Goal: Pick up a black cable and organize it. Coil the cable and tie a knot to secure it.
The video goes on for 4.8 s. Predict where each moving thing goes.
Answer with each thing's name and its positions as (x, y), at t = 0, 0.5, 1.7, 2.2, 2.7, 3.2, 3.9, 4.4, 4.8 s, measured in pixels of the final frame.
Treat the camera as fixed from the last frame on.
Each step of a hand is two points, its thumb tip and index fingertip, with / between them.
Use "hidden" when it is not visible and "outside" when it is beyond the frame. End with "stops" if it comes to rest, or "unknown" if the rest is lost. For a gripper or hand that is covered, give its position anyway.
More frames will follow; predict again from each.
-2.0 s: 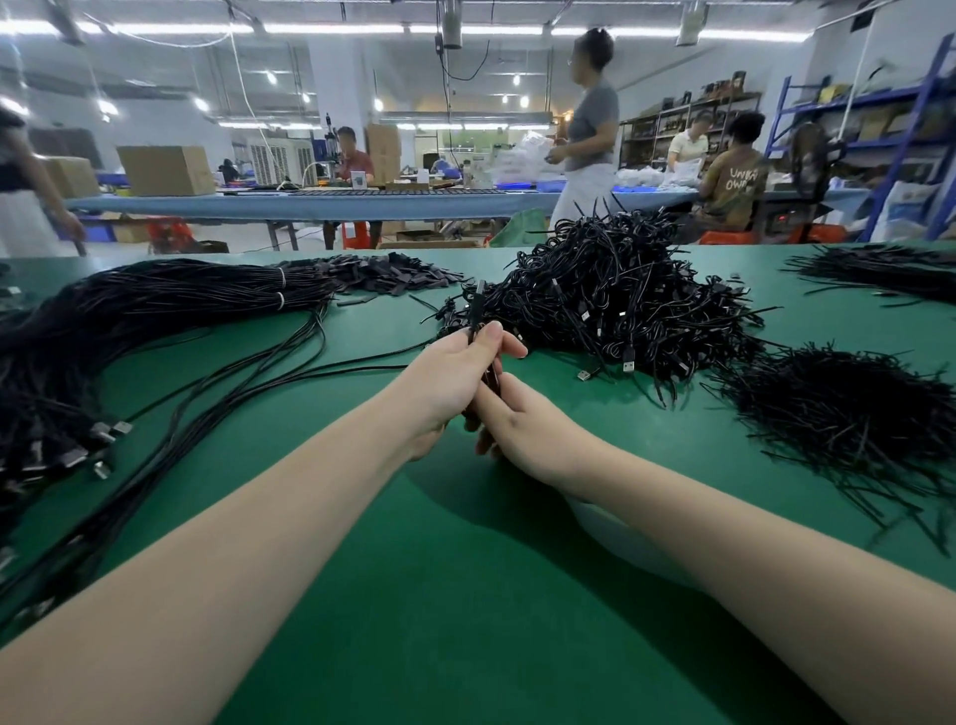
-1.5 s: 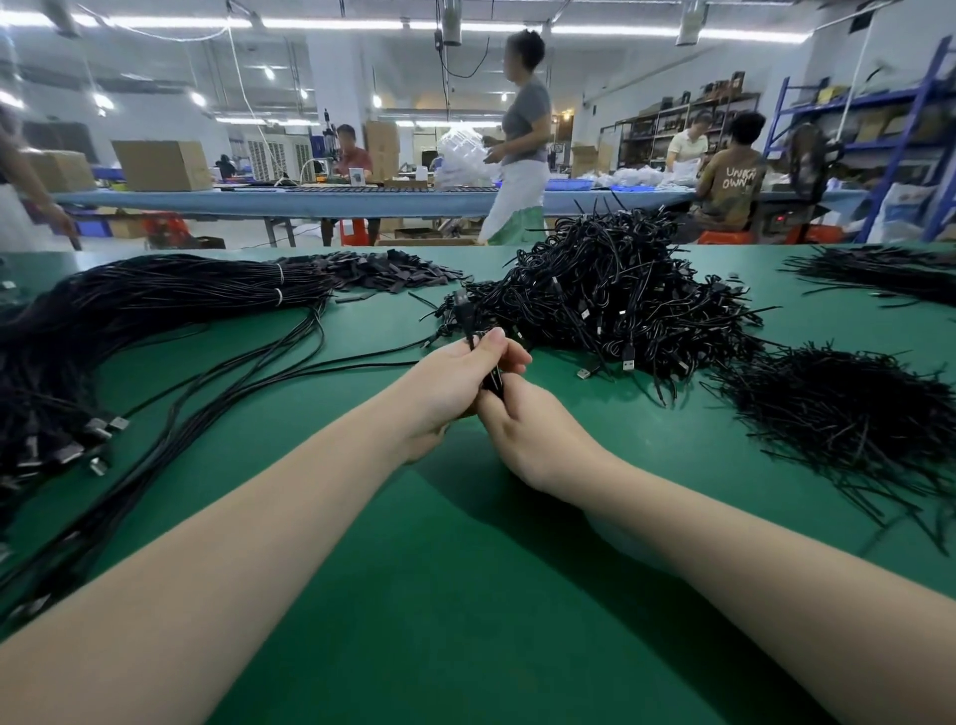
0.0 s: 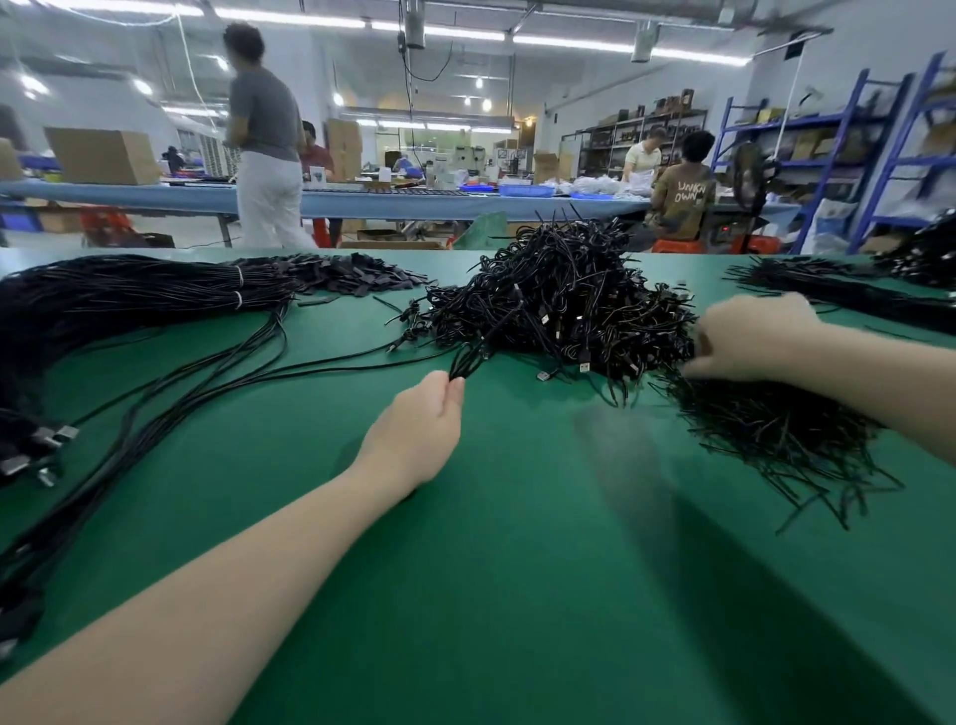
black USB cable: (460, 368) (446, 363) (466, 378) (512, 411) (489, 376) (465, 361) (454, 364) (460, 361) (451, 362)
black twist tie: hidden hidden (487, 403) (555, 404) (487, 394) (465, 377) (456, 377) stops
left hand: (460, 372)/(446, 407) (444, 371)/(442, 403) (471, 393)/(440, 416) (503, 414)/(474, 409) (481, 379)/(479, 415) (458, 360)/(467, 377) (441, 356)/(442, 380) (452, 361)/(457, 384) (450, 355)/(458, 376)
right hand: (671, 369)/(707, 355) (722, 407)/(738, 405) (503, 380)/(516, 390) (493, 397)/(500, 401) (481, 384)/(488, 393) (465, 370)/(471, 380) (454, 383)/(457, 384) (464, 381)/(462, 383) (468, 374)/(462, 379)

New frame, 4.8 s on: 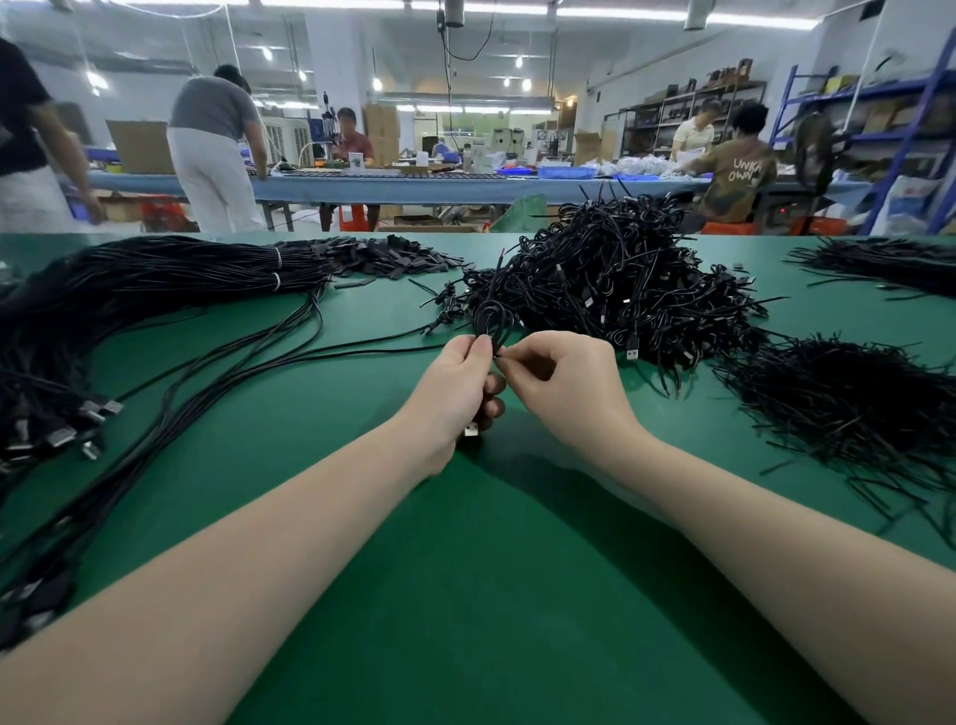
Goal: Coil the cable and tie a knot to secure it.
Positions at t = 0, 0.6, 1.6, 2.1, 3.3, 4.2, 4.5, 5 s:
black USB cable: (488, 344) (509, 360) (490, 330) (497, 363) (467, 338) hidden hidden hidden
black twist tie: (494, 356) (518, 348) (508, 339) (506, 347) (492, 344) hidden hidden hidden
left hand: (487, 336)/(495, 358) (490, 319)/(531, 328) (491, 306)/(512, 352) (483, 327)/(521, 330) (474, 338)/(480, 337) (445, 374)/(444, 364) (181, 366)/(192, 370) (113, 401)/(100, 396)
right hand: (506, 357)/(499, 362) (533, 353)/(532, 360) (512, 347)/(520, 349) (520, 351)/(517, 356) (513, 340)/(520, 355) (515, 343)/(537, 331) (512, 387)/(519, 389) (514, 385)/(517, 386)

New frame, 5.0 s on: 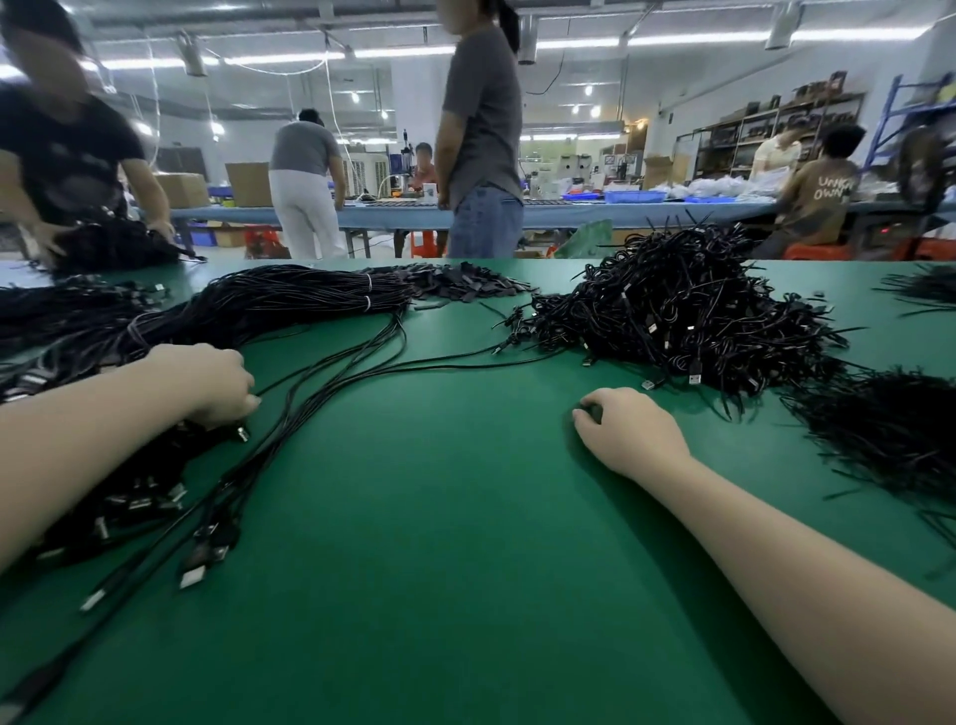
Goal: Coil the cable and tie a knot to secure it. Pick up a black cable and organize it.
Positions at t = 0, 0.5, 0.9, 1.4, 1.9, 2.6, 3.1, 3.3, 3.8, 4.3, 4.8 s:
black USB cable: (306, 369) (306, 369) (306, 369) (338, 390) (255, 407) (627, 308) (527, 329) (511, 340) (519, 305) (541, 307) (538, 331)
left hand: (253, 398)/(241, 394) (233, 384)/(214, 389) (211, 401)/(223, 411) (334, 419)/(310, 434) (289, 381)/(255, 399) (629, 314)/(628, 321) (494, 240)/(506, 250) (488, 223)/(494, 240) (519, 247)/(558, 272) (549, 263)/(573, 294) (564, 294)/(584, 331)
right hand: (579, 403)/(582, 404) (576, 402)/(579, 398) (576, 403)/(578, 397) (579, 402)/(579, 400) (580, 402)/(580, 399) (670, 309)/(654, 329) (570, 368)/(565, 383) (546, 399)/(532, 407) (548, 341)/(532, 362) (565, 324)/(542, 332) (588, 306)/(579, 336)

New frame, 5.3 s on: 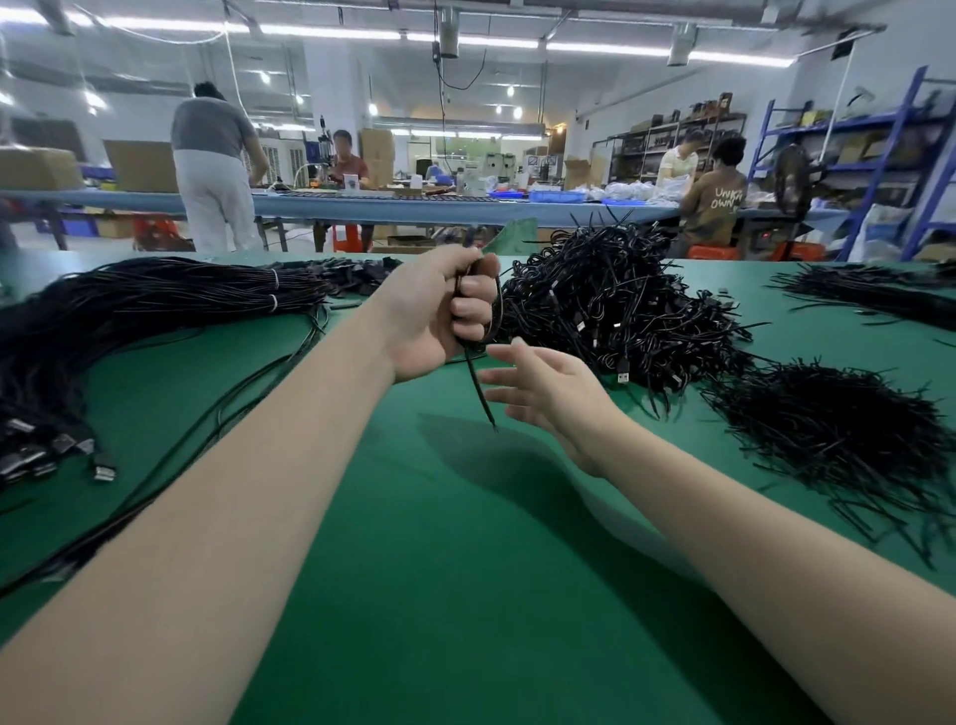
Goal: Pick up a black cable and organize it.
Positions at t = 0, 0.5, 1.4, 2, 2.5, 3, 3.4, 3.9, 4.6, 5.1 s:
black USB cable: (475, 317) (499, 350) (512, 355) (510, 352) (514, 361) (557, 404) (547, 361) (500, 371) (495, 365) (495, 365)
left hand: (483, 255)/(493, 269) (501, 299)/(514, 317) (518, 319)/(541, 337) (511, 318)/(531, 334) (519, 334)/(543, 356) (536, 409)/(527, 405) (525, 371)/(516, 381) (491, 385)/(470, 413) stops
right hand: (506, 344)/(482, 355) (510, 340)/(492, 355) (504, 356)/(503, 386) (500, 360)/(496, 372) (503, 370)/(515, 397) (559, 408)/(575, 430) (682, 356)/(682, 309) (790, 404)/(818, 402) (774, 401)/(779, 401) (763, 378)/(772, 379)

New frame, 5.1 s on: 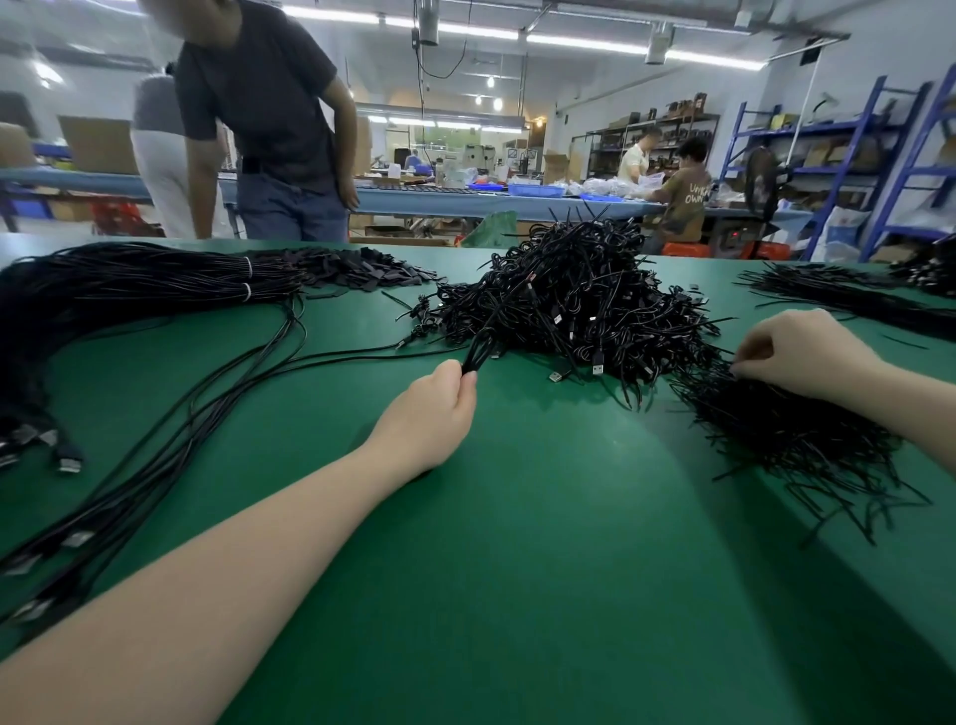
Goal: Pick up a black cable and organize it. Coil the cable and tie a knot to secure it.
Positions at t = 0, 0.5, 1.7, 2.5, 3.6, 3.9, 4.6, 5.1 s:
black USB cable: (475, 356) (474, 355) (517, 361) (465, 348) (472, 377) (477, 373) (459, 382) (481, 369)
black twist tie: (729, 363) (683, 304) (520, 389) (471, 366) (484, 360) (490, 359) (472, 366) (486, 360)
left hand: (471, 370)/(449, 400) (471, 367)/(447, 398) (506, 372)/(499, 391) (463, 357)/(457, 342) (455, 346)/(489, 343) (486, 381)/(495, 357) (467, 352)/(465, 345) (485, 368)/(491, 373)
right hand: (729, 370)/(737, 371) (691, 306)/(689, 303) (510, 374)/(514, 365) (469, 369)/(469, 373) (496, 366)/(493, 371) (502, 357)/(497, 365) (492, 376)/(486, 371) (501, 363)/(494, 363)

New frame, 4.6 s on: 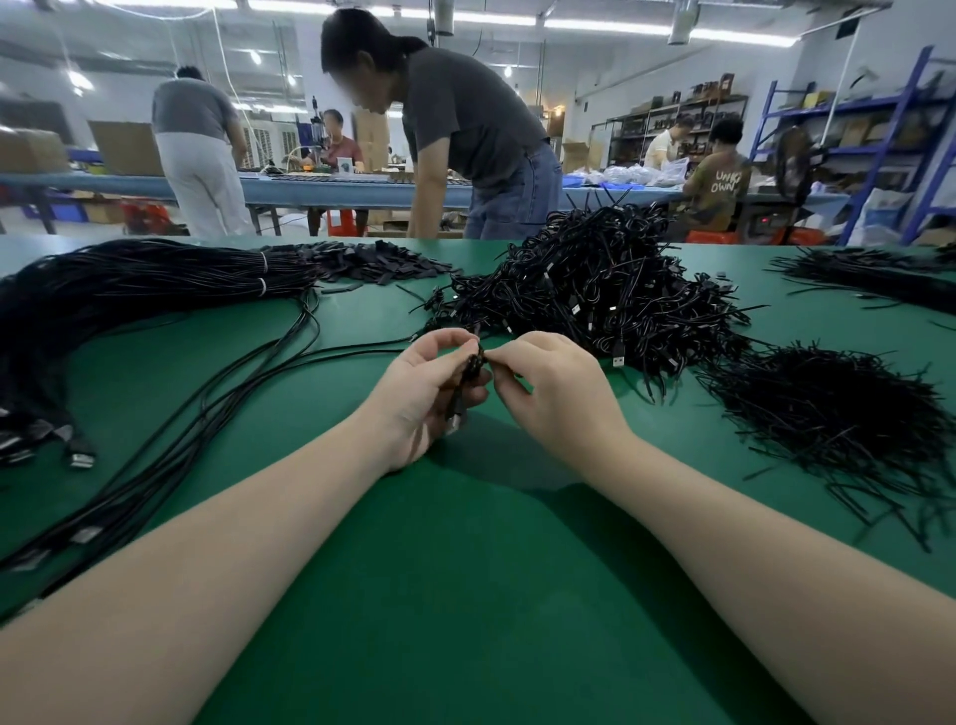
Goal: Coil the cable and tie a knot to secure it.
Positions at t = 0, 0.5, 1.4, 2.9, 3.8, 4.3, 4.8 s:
black USB cable: (471, 374) (493, 360) (505, 362) (605, 190) hidden hidden hidden
black twist tie: (484, 357) (499, 351) (547, 353) hidden hidden hidden hidden
black USB cable: hidden hidden hidden hidden (156, 440) (119, 441) (270, 299)
left hand: (478, 342)/(476, 336) (497, 359)/(504, 365) (490, 351)/(501, 359) (467, 359)/(471, 355) (126, 436)/(85, 465) (99, 463)/(57, 479) (319, 136)/(318, 150)
right hand: (504, 367)/(498, 362) (514, 354)/(507, 354) (518, 364)/(514, 361) (634, 215)/(666, 172) (502, 393)/(506, 392) (504, 395)/(508, 393) (498, 382)/(511, 330)

